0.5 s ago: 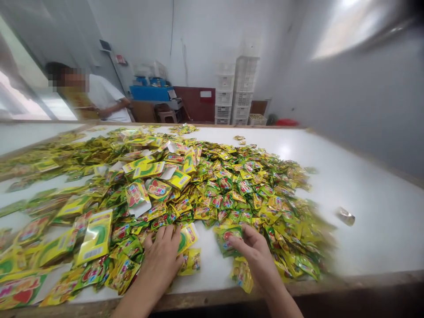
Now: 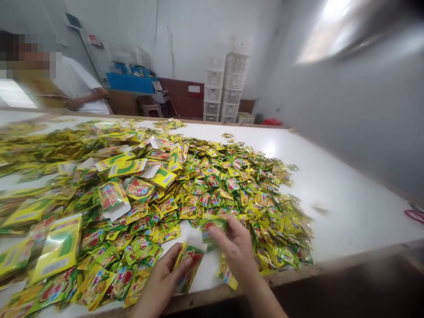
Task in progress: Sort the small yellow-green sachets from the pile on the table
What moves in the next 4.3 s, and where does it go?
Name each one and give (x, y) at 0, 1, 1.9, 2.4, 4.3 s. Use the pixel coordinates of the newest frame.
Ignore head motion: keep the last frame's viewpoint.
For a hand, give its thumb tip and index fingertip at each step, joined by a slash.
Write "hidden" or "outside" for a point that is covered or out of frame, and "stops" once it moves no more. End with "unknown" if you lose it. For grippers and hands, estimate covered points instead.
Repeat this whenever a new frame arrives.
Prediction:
small yellow-green carton: (188, 263) (177, 269) (180, 274) (177, 276) hidden
green sachet with red print: (213, 230) (177, 252) hidden hidden hidden
left hand: (194, 255)/(196, 245) (187, 264)/(190, 251) (173, 262)/(175, 253) (175, 266)/(178, 256) (126, 298)/(133, 302)
right hand: (214, 229)/(214, 224) (189, 245)/(179, 240) (180, 258)/(177, 254) (177, 264)/(179, 257) (168, 263)/(180, 256)

